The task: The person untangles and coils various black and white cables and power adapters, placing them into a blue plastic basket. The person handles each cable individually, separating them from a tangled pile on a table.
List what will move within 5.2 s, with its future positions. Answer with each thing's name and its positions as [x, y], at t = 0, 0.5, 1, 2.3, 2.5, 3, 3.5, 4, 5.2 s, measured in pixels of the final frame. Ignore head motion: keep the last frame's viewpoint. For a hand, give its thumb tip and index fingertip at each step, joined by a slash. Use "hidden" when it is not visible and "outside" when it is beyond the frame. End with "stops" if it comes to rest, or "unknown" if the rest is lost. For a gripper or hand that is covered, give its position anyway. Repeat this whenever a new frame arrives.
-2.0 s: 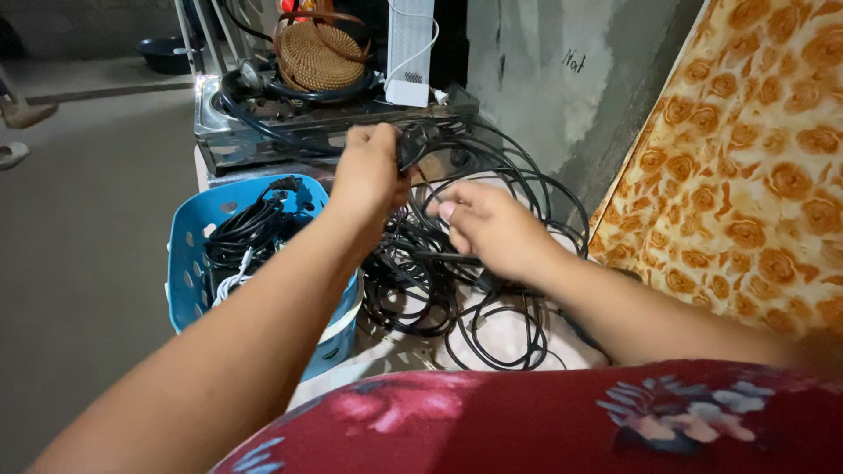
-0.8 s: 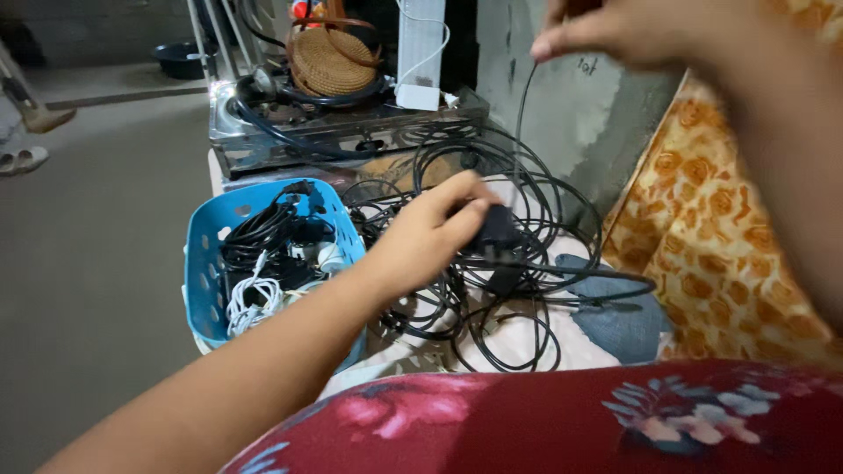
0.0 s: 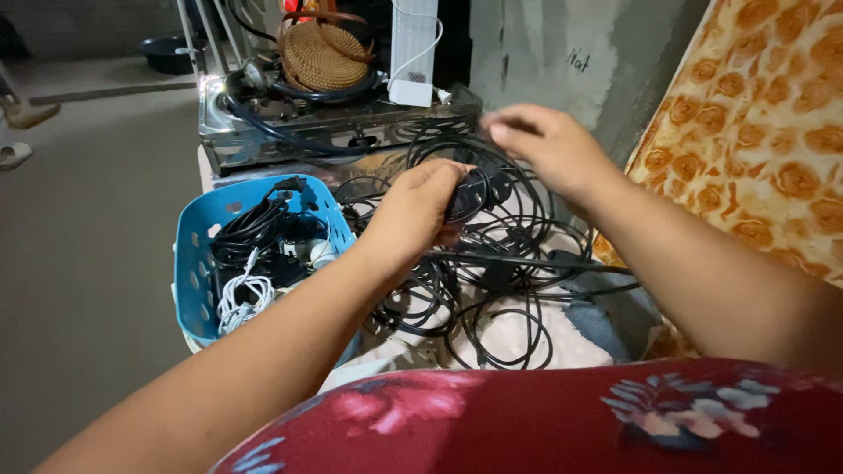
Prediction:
black power adapter with thin cord: [474, 192] [463, 171] [424, 167] [467, 186] [464, 201] [486, 209] [421, 188] [422, 224] [376, 166]
left hand: [455, 169]/[483, 181] [442, 158]/[468, 176] [406, 141]/[430, 170] [480, 198]/[456, 165] [477, 217]/[467, 173] [480, 198]/[491, 192] [415, 153]/[434, 162] [417, 192]/[428, 209] [371, 147]/[377, 169]
right hand: [496, 132]/[486, 124] [486, 177]/[463, 181] [473, 229]/[462, 219] [516, 216]/[524, 207] [523, 197]/[533, 190] [486, 191]/[491, 172] [514, 207]/[504, 216] [533, 260]/[534, 269] [451, 178]/[437, 170]

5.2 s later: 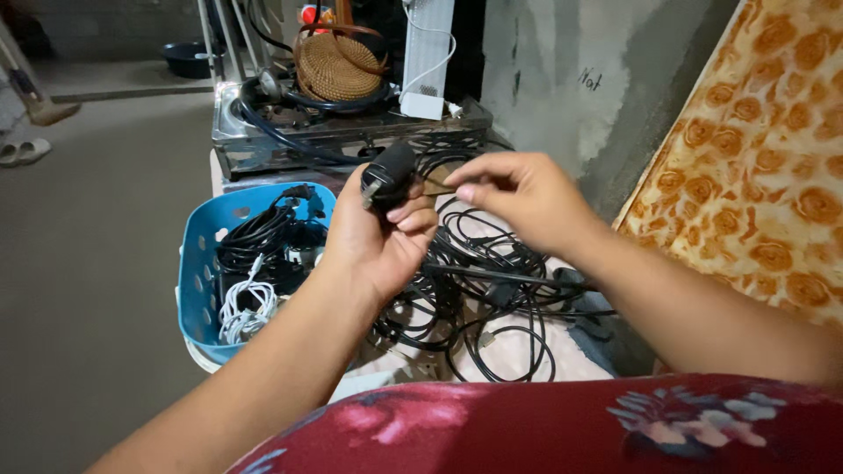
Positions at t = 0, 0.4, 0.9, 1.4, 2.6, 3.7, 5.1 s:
black power adapter with thin cord: [389, 175] [384, 194] [373, 196] [393, 193] [418, 213] [432, 240] [400, 234]
left hand: [384, 157]/[389, 179] [367, 167]/[377, 190] [358, 170]/[375, 185] [382, 171]/[395, 187] [434, 213]/[419, 197] [418, 207]/[427, 221] [379, 219]/[408, 226]
right hand: [461, 190]/[447, 181] [449, 220]/[436, 211] [450, 232]/[435, 214] [453, 229]/[438, 214] [450, 237]/[453, 232] [457, 228]/[448, 239] [451, 272]/[452, 268]

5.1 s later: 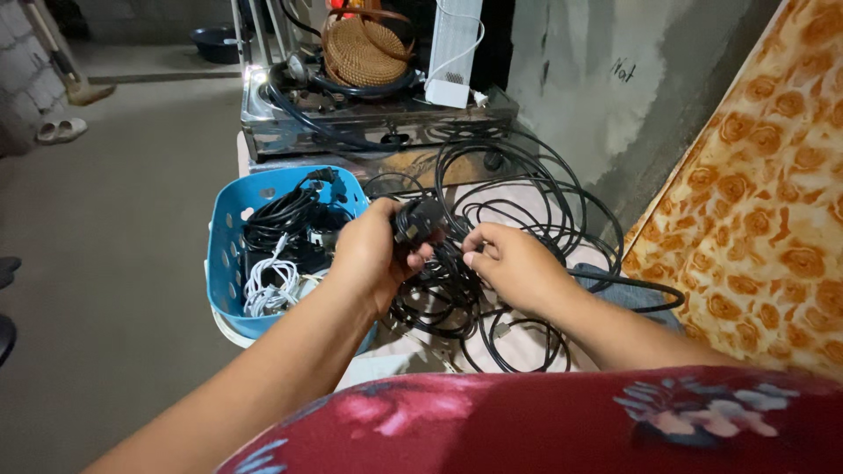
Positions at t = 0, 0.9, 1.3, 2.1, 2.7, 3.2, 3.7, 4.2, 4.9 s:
black power adapter with thin cord: [416, 221] [399, 216] [398, 224] [407, 217] [441, 219] [421, 215] [463, 224] [459, 224] [460, 197]
left hand: [396, 205]/[424, 214] [378, 194]/[399, 213] [372, 212]/[394, 221] [376, 188]/[374, 215] [433, 187]/[423, 207] [396, 179]/[406, 206] [443, 193]/[433, 217] [442, 195]/[453, 217] [463, 211]/[456, 177]
right hand: [466, 262]/[467, 258] [433, 282]/[437, 274] [440, 284]/[442, 279] [427, 280]/[429, 269] [453, 228]/[450, 216] [435, 240]/[442, 226] [469, 184]/[469, 183] [483, 189]/[464, 191] [493, 172]/[489, 155]

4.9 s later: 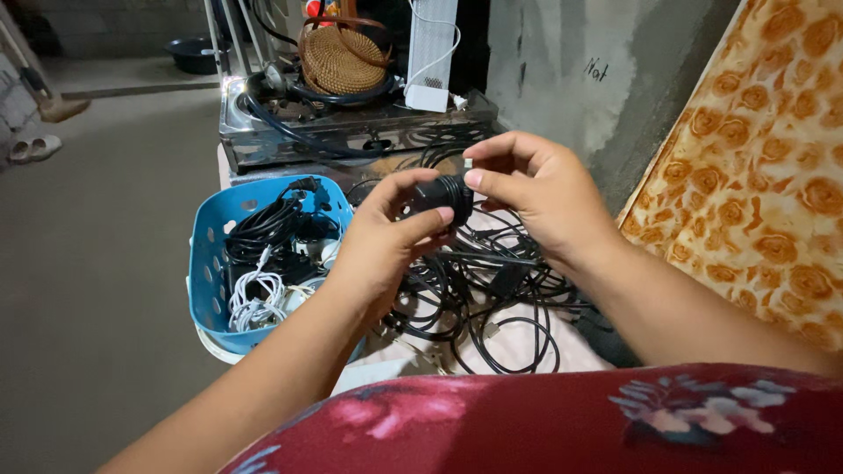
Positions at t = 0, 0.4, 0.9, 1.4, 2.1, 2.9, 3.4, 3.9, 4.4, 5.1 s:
black power adapter with thin cord: [443, 199] [450, 204] [441, 220] [429, 215] [417, 211] [419, 214] [430, 208] [417, 206] [424, 207] [426, 214]
left hand: [446, 213]/[438, 179] [453, 201]/[445, 176] [448, 210]/[453, 199] [430, 206]/[434, 193] [429, 205]/[424, 195] [435, 220]/[426, 200] [420, 199]/[437, 193] [400, 186]/[420, 194] [413, 188]/[433, 198] [429, 198]/[444, 194]
right hand: [474, 173]/[470, 156] [479, 166]/[476, 149] [461, 191]/[451, 179] [448, 203]/[442, 190] [443, 209]/[441, 198] [454, 214]/[447, 205] [461, 193]/[456, 183] [454, 202]/[448, 198] [455, 206]/[448, 200] [437, 204]/[446, 179]

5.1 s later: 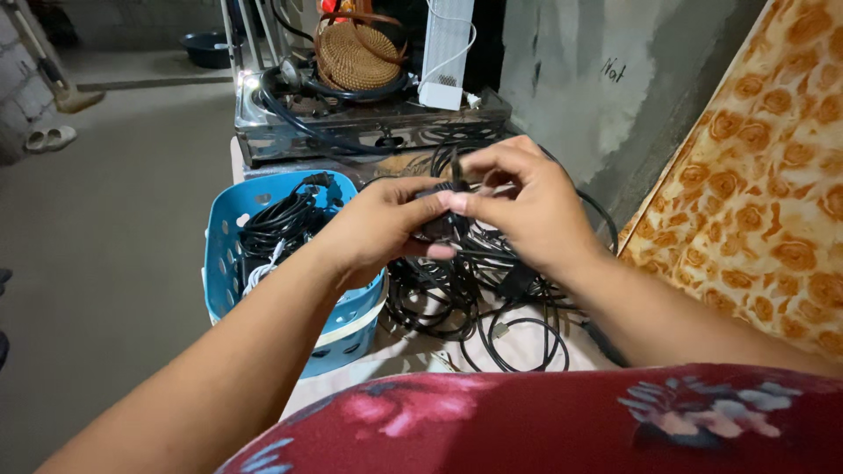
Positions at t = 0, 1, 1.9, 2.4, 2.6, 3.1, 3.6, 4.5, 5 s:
black power adapter with thin cord: [441, 213] [251, 233] [350, 247] hidden hidden hidden hidden hidden hidden
thick black cable with block plug: [518, 283] [518, 283] [518, 283] [538, 266] [534, 262] [518, 262] [536, 231] [592, 160] [535, 116]
left hand: [445, 198]/[459, 194] [274, 206]/[268, 209] [365, 226]/[350, 237] [421, 203]/[418, 204] [447, 211]/[447, 210] [522, 238]/[506, 221] [518, 227]/[512, 231] [498, 236]/[518, 222] [490, 155]/[465, 158]
right hand: [454, 203]/[463, 179] [418, 280]/[408, 271] [428, 291]/[418, 289] [584, 173]/[568, 183] [617, 211]/[604, 231] [526, 334]/[526, 337] [592, 253]/[588, 250] [636, 34]/[627, 37] unknown

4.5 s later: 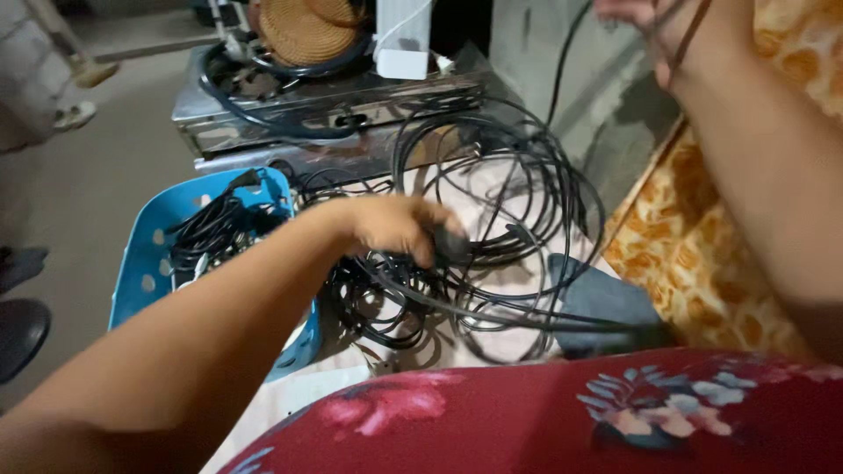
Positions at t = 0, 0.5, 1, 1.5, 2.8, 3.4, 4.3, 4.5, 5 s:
thick black cable with block plug: [507, 184] [471, 102] [429, 77] [446, 221] [406, 94] [468, 195] [464, 63] [463, 54] [403, 52]
left hand: [428, 262]/[465, 236] [440, 144]/[418, 146] outside [345, 92]/[350, 103] [268, 87]/[282, 90] [304, 98]/[326, 123] [338, 176]/[346, 173] [356, 190]/[365, 181] [276, 60]/[296, 89]

